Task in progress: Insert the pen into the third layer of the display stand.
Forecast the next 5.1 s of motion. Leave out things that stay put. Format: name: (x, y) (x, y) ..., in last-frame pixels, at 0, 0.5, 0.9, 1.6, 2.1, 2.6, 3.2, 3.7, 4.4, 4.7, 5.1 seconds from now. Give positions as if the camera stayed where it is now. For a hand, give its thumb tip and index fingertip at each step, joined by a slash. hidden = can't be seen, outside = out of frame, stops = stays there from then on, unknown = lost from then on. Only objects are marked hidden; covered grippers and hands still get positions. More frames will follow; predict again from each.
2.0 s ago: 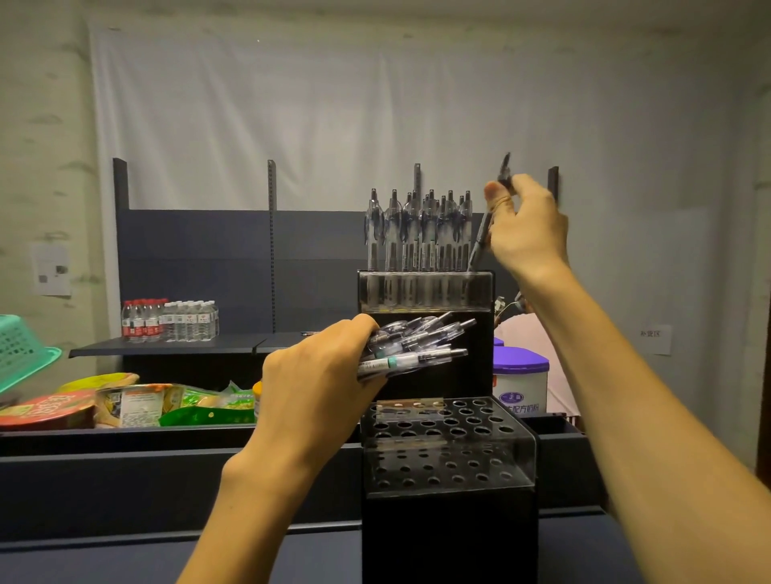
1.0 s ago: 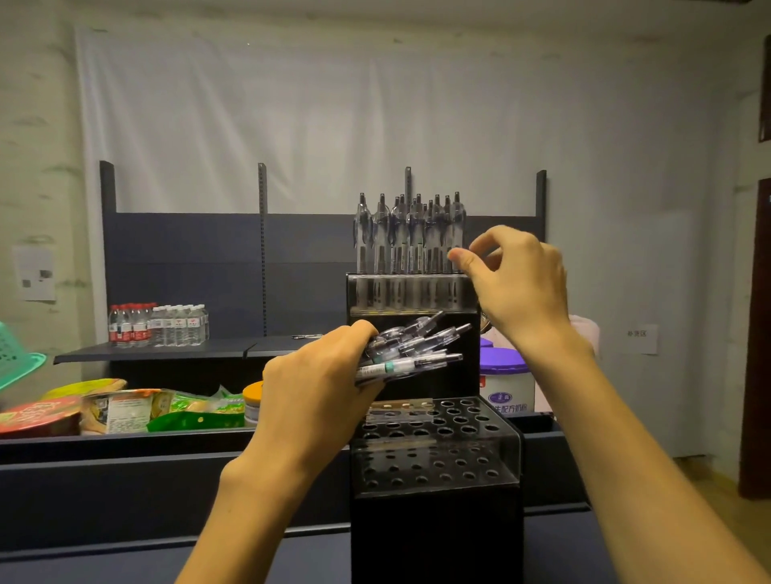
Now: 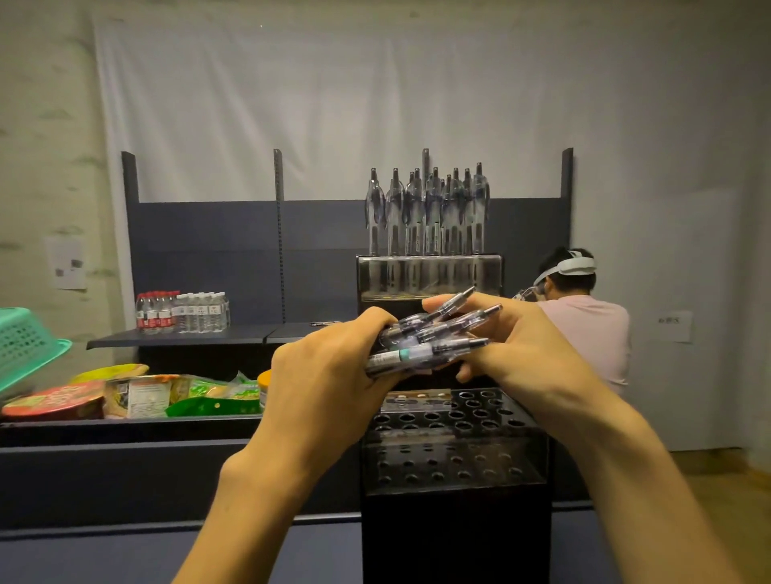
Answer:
bundle of clear gel pens: (418, 337) (406, 330) (407, 330) (403, 336) (401, 337) (392, 328) (399, 329) (393, 325) stops
clear black gel pen: (443, 329) (474, 288) (529, 188) (457, 203) (455, 215) stops
clear black gel pen: hidden hidden hidden hidden hidden hidden (426, 316) (456, 287) (483, 176) (457, 182) (443, 203)
left hand: (416, 365)/(400, 326) (419, 354)/(386, 320) (413, 358)/(385, 323) (403, 362)/(378, 332) (404, 364)/(381, 330) (413, 349)/(372, 324) (427, 354)/(379, 330) (404, 348)/(371, 322) (400, 344)/(364, 323) (399, 347)/(362, 326) (405, 348)/(369, 324)
right hand: (437, 341)/(420, 307) (495, 267)/(484, 276) (559, 160)/(558, 161) (452, 177)/(467, 184) (447, 207)/(468, 222) (437, 271)/(431, 304) (449, 284)/(426, 320) (459, 277)/(442, 289) (481, 170)/(479, 175) (451, 175)/(459, 187) (436, 197)/(448, 215)

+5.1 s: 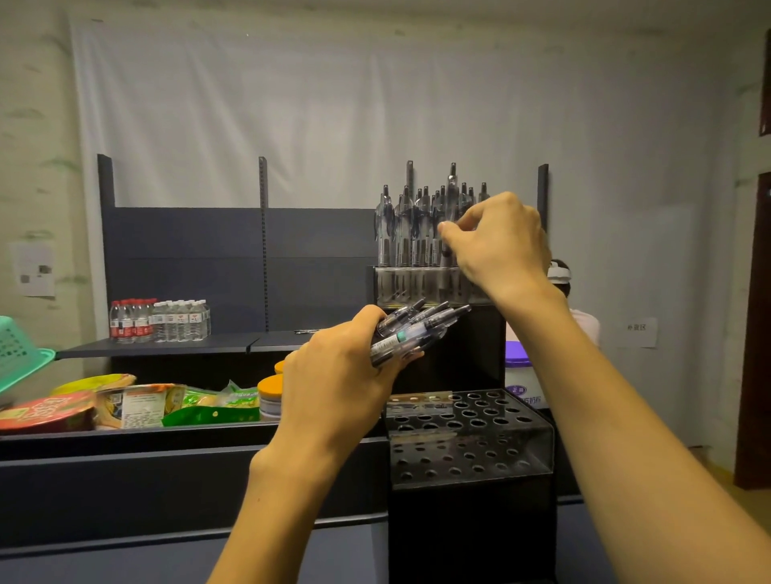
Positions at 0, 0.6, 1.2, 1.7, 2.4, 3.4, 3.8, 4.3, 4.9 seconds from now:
bundle of clear gel pens: (408, 331) (406, 334) (399, 332) (400, 331) (394, 320) (387, 322) (386, 322) (388, 320) (390, 327)
clear black gel pen: hidden hidden hidden (426, 328) (424, 323) (491, 223) (450, 200) (424, 225) (430, 232)
left hand: (422, 353)/(389, 331) (424, 352)/(390, 339) (408, 344)/(376, 340) (403, 339)/(378, 335) (405, 336)/(383, 331) (402, 330)/(374, 338) stops
right hand: (445, 214)/(455, 230) (435, 271)/(435, 292) (431, 334)/(424, 336) (412, 327)/(418, 350) (421, 316)/(410, 338) (477, 227)/(480, 218) (438, 206)/(450, 199) (413, 243)/(435, 242) (426, 279)/(427, 294)

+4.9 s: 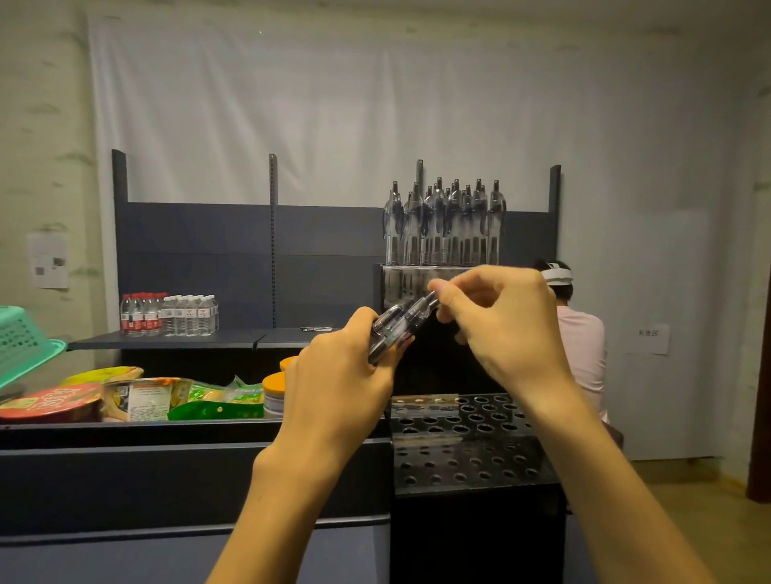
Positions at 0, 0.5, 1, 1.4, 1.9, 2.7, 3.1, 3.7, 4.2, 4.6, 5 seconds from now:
bundle of clear gel pens: (396, 326) (402, 327) (407, 331) (412, 328) (404, 323) (403, 354) (403, 362) (395, 359) (400, 335) (394, 334) (391, 324)
clear black gel pen: hidden hidden hidden (433, 322) (433, 305) (466, 192) (433, 196) (415, 233) stops
left hand: (409, 334)/(384, 340) (403, 340)/(389, 344) (414, 350)/(400, 343) (425, 345)/(406, 341) (426, 336)/(393, 334) (424, 377)/(388, 347) (423, 380)/(395, 346) (415, 378)/(388, 341) (423, 353)/(388, 328) (414, 340)/(381, 334) (404, 329)/(377, 333)
right hand: (434, 278)/(435, 293) (409, 345)/(405, 349) (411, 346)/(404, 333) (423, 325)/(419, 334) (432, 295)/(431, 289) (473, 171)/(481, 166) (429, 177)/(439, 180) (429, 225)/(434, 222) (422, 256)/(430, 272) (412, 289)/(414, 334) (403, 316)/(396, 328)

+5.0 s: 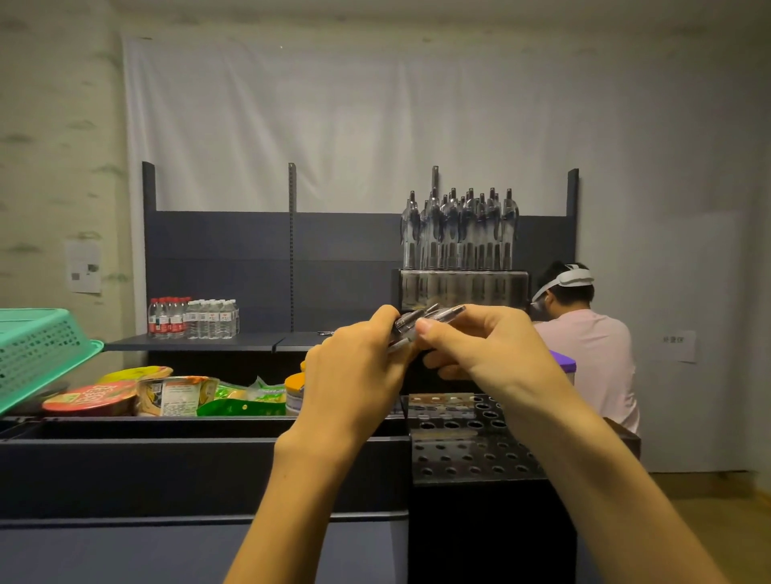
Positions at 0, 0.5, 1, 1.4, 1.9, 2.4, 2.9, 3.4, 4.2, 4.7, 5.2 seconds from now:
bundle of clear gel pens: (408, 325) (404, 326) (395, 325) (395, 325) (395, 323) (395, 323) (395, 323) (401, 326) (407, 325) (434, 340) (431, 344)
clear black gel pen: (424, 328) (442, 311) (472, 268) (461, 197) (421, 205) (406, 239) (417, 228) stops
left hand: (420, 330)/(395, 334) (417, 333)/(392, 335) (415, 330)/(387, 338) (415, 330)/(387, 340) (417, 328)/(389, 337) (416, 327)/(387, 337) (417, 325)/(388, 337) (423, 329)/(394, 340) (427, 332)/(399, 341) (465, 350)/(433, 343) (460, 352)/(429, 345)
right hand: (420, 317)/(413, 328) (429, 314)/(428, 311) (462, 262)/(464, 266) (448, 187)/(460, 198) (404, 204)/(426, 208) (398, 236)/(418, 224) (407, 233)/(419, 239) (408, 243)/(418, 238) (412, 243)/(433, 249) (455, 304)/(461, 307) (446, 332)/(446, 339)

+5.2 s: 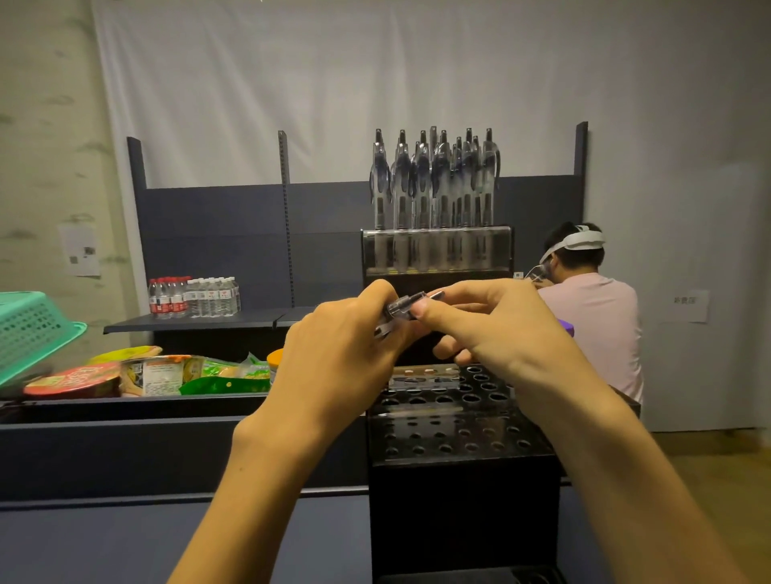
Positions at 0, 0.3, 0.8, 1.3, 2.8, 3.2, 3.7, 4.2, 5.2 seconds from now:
clear black gel pen: (407, 306) (410, 313) (446, 298) (529, 289) hidden hidden (501, 336) stops
clear black gel pen: hidden hidden (386, 334) (387, 342) (386, 343) (385, 329) (417, 305) (522, 290) (475, 328)
left hand: (429, 320)/(396, 314) (431, 327)/(401, 312) (438, 329)/(401, 322) (429, 338)/(392, 331) (415, 339)/(396, 328) (422, 334)/(396, 329) (414, 336)/(376, 339) (400, 336)/(372, 337) (392, 346)/(366, 345)
right hand: (413, 298)/(414, 306) (414, 304)/(405, 320) (481, 266)/(463, 272) (562, 235)/(544, 223) (406, 345)/(407, 336) (408, 318)/(396, 318) (463, 261)/(455, 267) (564, 222)/(559, 223) (460, 277)/(480, 266)

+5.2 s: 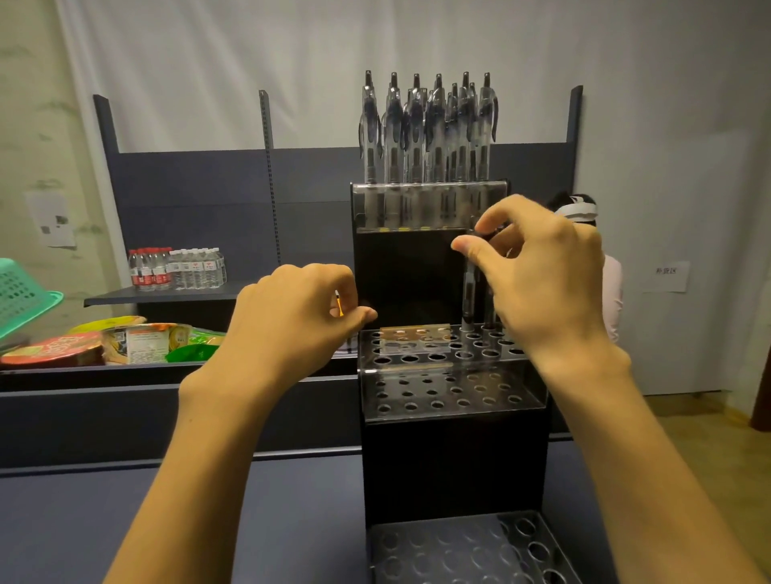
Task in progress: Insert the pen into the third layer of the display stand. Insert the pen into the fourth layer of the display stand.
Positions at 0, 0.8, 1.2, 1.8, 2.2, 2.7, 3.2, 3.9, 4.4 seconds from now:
clear black gel pen: (470, 283) (446, 309) (427, 329) hidden hidden hidden hidden hidden hidden
left hand: (383, 305)/(356, 305) (325, 354)/(295, 357) (98, 495)/(63, 504) unknown
right hand: (454, 233)/(475, 222) (353, 281)/(371, 281) (72, 418)/(131, 403) unknown

